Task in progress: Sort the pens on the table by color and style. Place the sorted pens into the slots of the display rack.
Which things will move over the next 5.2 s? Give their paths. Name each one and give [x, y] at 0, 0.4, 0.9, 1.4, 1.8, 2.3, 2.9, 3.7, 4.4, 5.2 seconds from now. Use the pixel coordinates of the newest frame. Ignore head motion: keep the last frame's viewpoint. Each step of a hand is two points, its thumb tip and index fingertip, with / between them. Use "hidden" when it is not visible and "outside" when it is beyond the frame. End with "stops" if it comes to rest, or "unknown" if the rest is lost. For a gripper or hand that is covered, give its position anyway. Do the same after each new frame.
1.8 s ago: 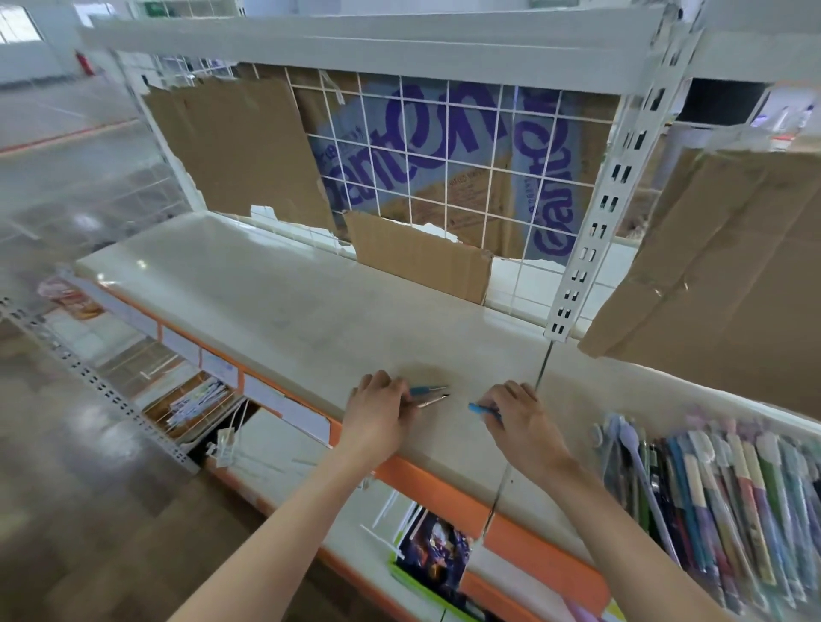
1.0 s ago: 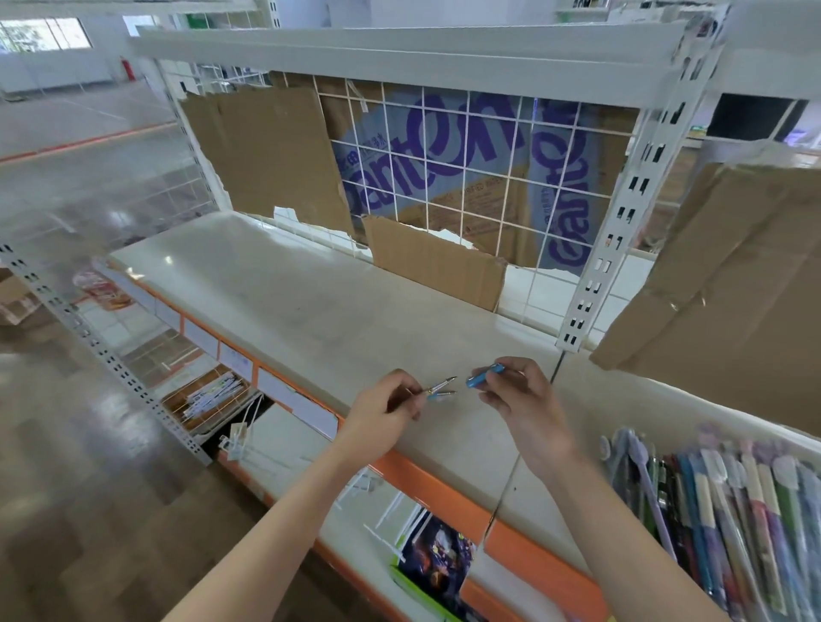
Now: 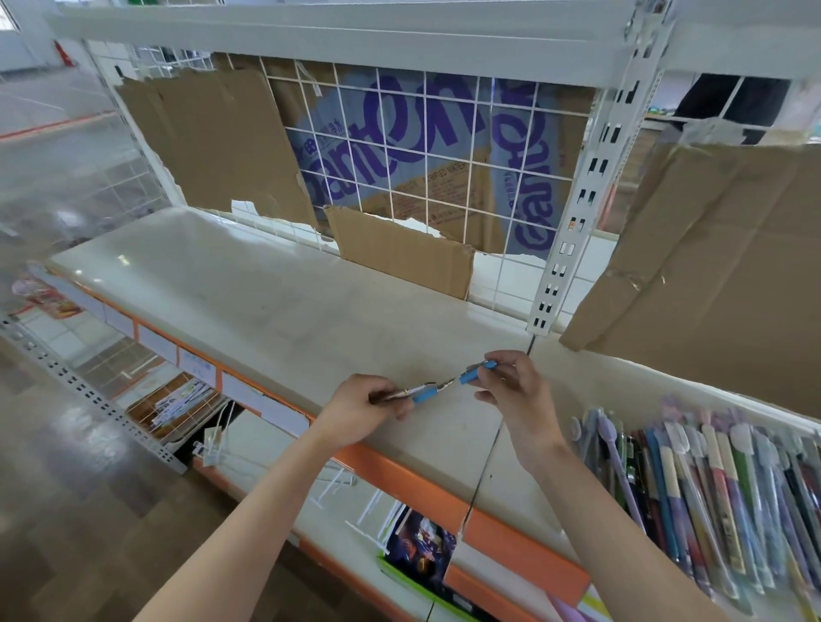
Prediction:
blue pen: [421, 396] [430, 398] [435, 392] [411, 387] [423, 401] [428, 425] [486, 467] hidden hidden hidden
blue pen cap: [477, 372] [470, 375] [465, 370] [429, 356] [418, 363] hidden hidden hidden hidden hidden
silver pen: [403, 394] [408, 395] [418, 375] [392, 360] [346, 365] [366, 378] [369, 413] [409, 428] stops
pile of assorted pens: [706, 494] [706, 494] [706, 494] [706, 494] [706, 494] [706, 494] [706, 494] [750, 498] [730, 492] [731, 497]
left hand: [407, 401]/[405, 413] [415, 402]/[411, 418] [425, 393]/[423, 406] [393, 376]/[395, 393] [334, 374]/[331, 387] [350, 423]/[351, 418] [420, 434]/[419, 430] [621, 468]/[616, 424] [688, 478]/[675, 432] [724, 481]/[687, 416]
right hand: [481, 370]/[483, 358] [473, 374]/[476, 365] [452, 372]/[468, 366] [420, 360]/[426, 345] [410, 368]/[413, 351] [412, 376]/[406, 361] [477, 402]/[471, 387] [665, 495]/[645, 452] [735, 485]/[747, 443] outside

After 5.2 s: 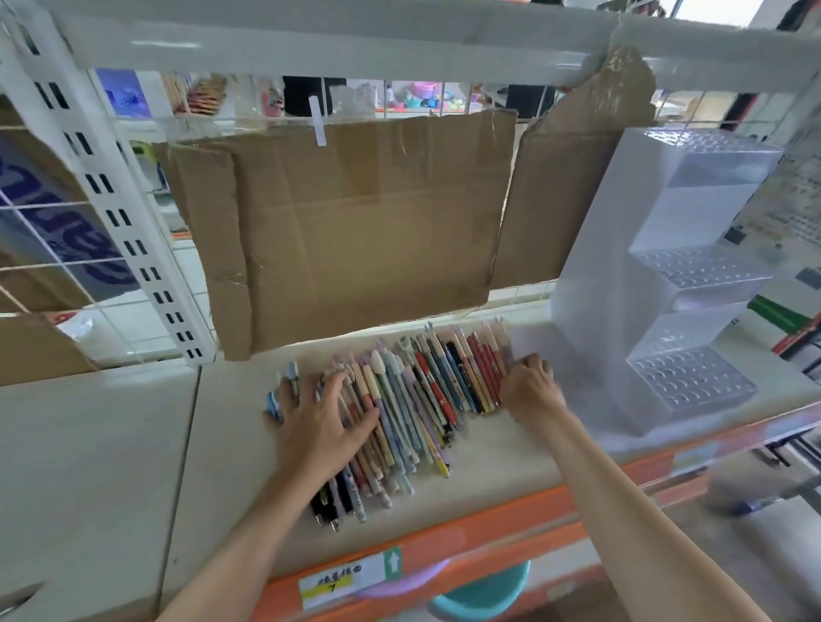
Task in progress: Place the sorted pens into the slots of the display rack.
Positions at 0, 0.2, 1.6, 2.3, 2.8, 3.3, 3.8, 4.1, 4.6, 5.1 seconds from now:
pile of assorted pens: [391, 410] [388, 412] [386, 418] [384, 418] [388, 418] [378, 414] [370, 419] [368, 416] [361, 421] [361, 421]
left hand: [376, 405]/[343, 368] [375, 405]/[343, 366] [400, 408]/[381, 359] [431, 418]/[419, 391] [444, 427]/[436, 401] [448, 403]/[451, 384] [436, 401]/[438, 394] [438, 404]/[436, 391] [493, 388]/[508, 394] [530, 360]/[541, 372]
right hand: [513, 376]/[511, 342] [503, 374]/[501, 349] [424, 401]/[462, 356] [470, 405]/[490, 386] [482, 405]/[489, 388] [468, 386]/[480, 371] [462, 390]/[461, 375] [463, 400]/[469, 374] [529, 359]/[537, 344] [546, 390]/[549, 382]

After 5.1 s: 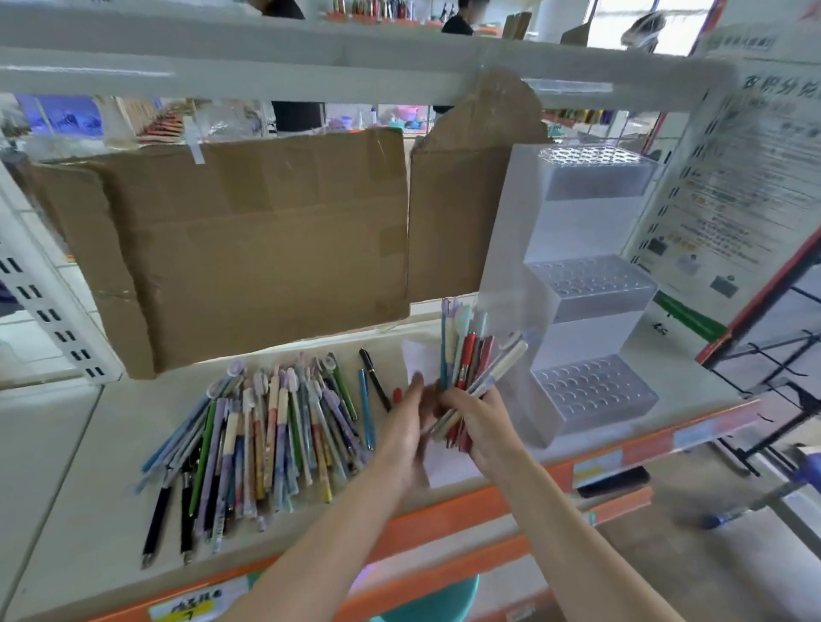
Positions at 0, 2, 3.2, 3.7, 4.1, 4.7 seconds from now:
bunch of assorted pens: [467, 375] [463, 362] [527, 381] [494, 360] [495, 351] [499, 350]
orange-red pen: [467, 372] hidden [540, 405] [583, 338] [553, 356] [552, 361]
cream and blue bunny pen: [494, 372] hidden hidden [538, 355] [541, 346] [549, 342]
left hand: [424, 372]/[445, 384] [466, 411]/[467, 396] [547, 402]/[539, 420] [523, 386]/[524, 409] [529, 379]/[524, 393] [535, 379]/[539, 392]
right hand: [441, 402]/[439, 394] [438, 369]/[463, 336] [535, 382]/[536, 387] [584, 321]/[596, 331] [549, 347]/[557, 355] [545, 349]/[561, 362]

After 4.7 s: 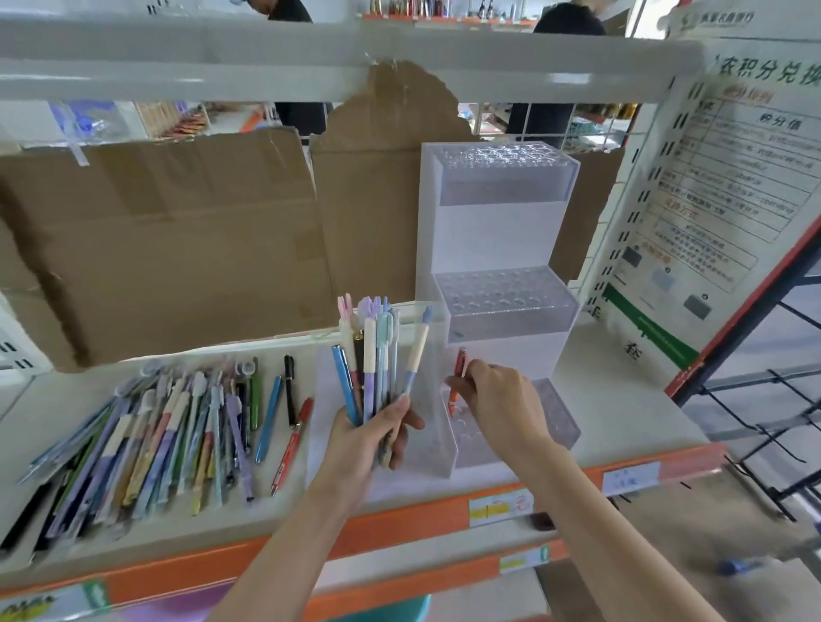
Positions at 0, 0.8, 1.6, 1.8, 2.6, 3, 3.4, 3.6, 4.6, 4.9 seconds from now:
bunch of assorted pens: [372, 369] [381, 287] [356, 159] [349, 155] [356, 155] [363, 147] [354, 169] [336, 206] [377, 225] [374, 225]
cream and blue bunny pen: [413, 364] [456, 262] [472, 40] [438, 82] [447, 81] [444, 75] stops
gray spoon-top pen: hidden hidden [383, 150] [383, 142] [394, 142] [404, 132] [448, 125] [458, 188] [456, 252] [454, 249]
cream and blue bunny pen: hidden hidden hidden hidden hidden [390, 129] [366, 171] [355, 191] [403, 205] [401, 205]
left hand: [409, 404]/[413, 418] [415, 309]/[409, 332] [388, 184]/[382, 192] [384, 182]/[377, 189] [394, 179]/[388, 184] [403, 170]/[398, 174] [393, 185]/[390, 196] [372, 219]/[364, 241] [406, 247]/[408, 271] [405, 248]/[406, 273]
right hand: [449, 369]/[471, 384] [458, 245]/[461, 262] [464, 56]/[462, 64] [442, 102]/[440, 112] [436, 116]/[444, 118] [411, 131]/[417, 156] [436, 126]/[441, 146] [447, 193]/[459, 210] [446, 262]/[457, 279] [438, 264]/[448, 279]

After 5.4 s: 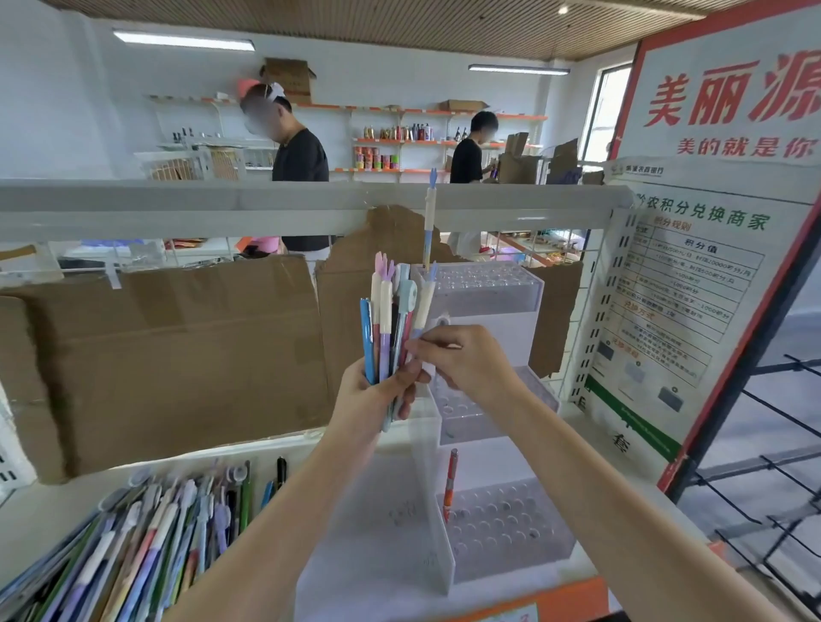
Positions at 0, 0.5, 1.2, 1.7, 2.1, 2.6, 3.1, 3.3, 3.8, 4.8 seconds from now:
bunch of assorted pens: [387, 331] [367, 284] [371, 289] [371, 289] [376, 294] [371, 370] [379, 425] [384, 435] [387, 443] [393, 411]
cream and blue bunny pen: [419, 321] [470, 200] [441, 221] [443, 220] [437, 219] stops
pinkish-red pen: hidden hidden [391, 287] [392, 287] [400, 290] [453, 362] [470, 460] [469, 461] [464, 483] [462, 481]
pale green spoon-top pen: hidden hidden hidden hidden hidden [388, 345] [397, 400] [405, 410] [412, 422] [446, 398]
pinkish-red pen: hidden hidden hidden hidden hidden hidden hidden hidden [401, 433] [411, 404]
black pen with gold trim: hidden hidden hidden hidden [380, 326] [376, 401] [385, 459] [390, 470] [393, 480] [400, 449]
left hand: [418, 362]/[419, 356] [393, 299]/[387, 311] [396, 304]/[397, 309] [397, 305]/[398, 307] [403, 307]/[407, 312] [395, 375]/[399, 395] [398, 438]/[409, 449] [404, 452]/[417, 462] [411, 465]/[420, 472] [420, 434]/[426, 442]
right hand: [407, 338]/[409, 352] [455, 223]/[457, 223] [433, 260]/[438, 267] [434, 263]/[441, 269] [409, 282]/[406, 288] [452, 348]/[457, 358] [469, 453]/[474, 459] [466, 451]/[474, 462] [462, 467]/[474, 477] [431, 417]/[437, 429]

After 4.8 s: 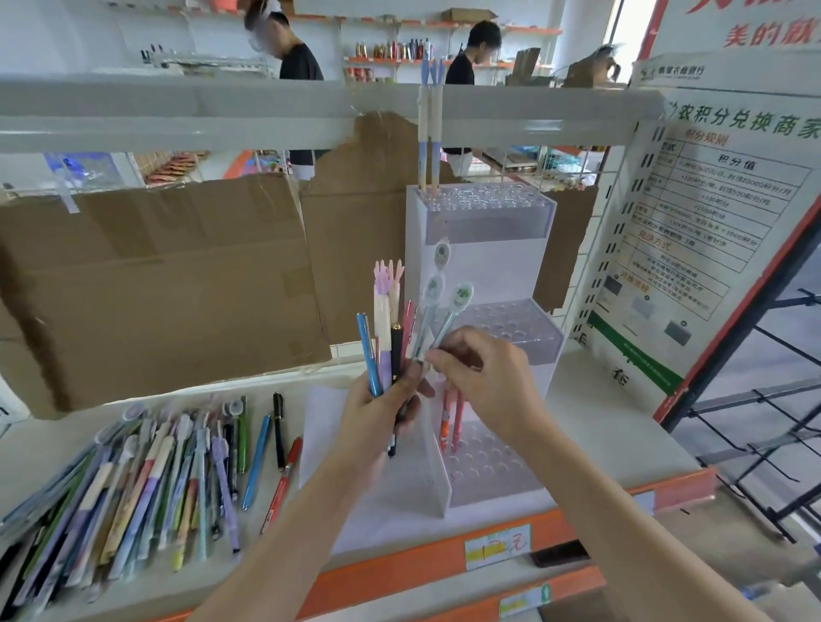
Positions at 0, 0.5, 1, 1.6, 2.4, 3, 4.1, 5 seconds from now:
bunch of assorted pens: [387, 344] [366, 327] [367, 321] [377, 328] [378, 332] [386, 372] [394, 376] [383, 357]
pale green spoon-top pen: [444, 328] [463, 259] [451, 276] stops
pale blue spoon-top pen: [425, 321] [392, 291] [404, 284] [495, 248] [465, 278] stops
pinkish-red pen: [407, 336] [376, 307] [381, 301] [404, 304] [415, 308] [493, 395] [476, 431] [476, 431]
black pen with gold trim: [395, 382] [377, 363] [379, 359] [386, 367] [391, 373] [392, 414] [404, 410] [492, 384]
left hand: [416, 367]/[423, 375] [394, 336]/[395, 345] [398, 334]/[401, 348] [399, 335]/[407, 344] [408, 340]/[404, 352] [406, 380]/[402, 403] [415, 391]/[411, 404] [400, 359]/[401, 380]
right hand: [428, 349]/[434, 361] [461, 271]/[459, 283] [459, 295]/[455, 302] [482, 256]/[482, 270] [472, 297]/[473, 299] [480, 385]/[483, 395] [451, 394]/[451, 404] [485, 389]/[494, 402]

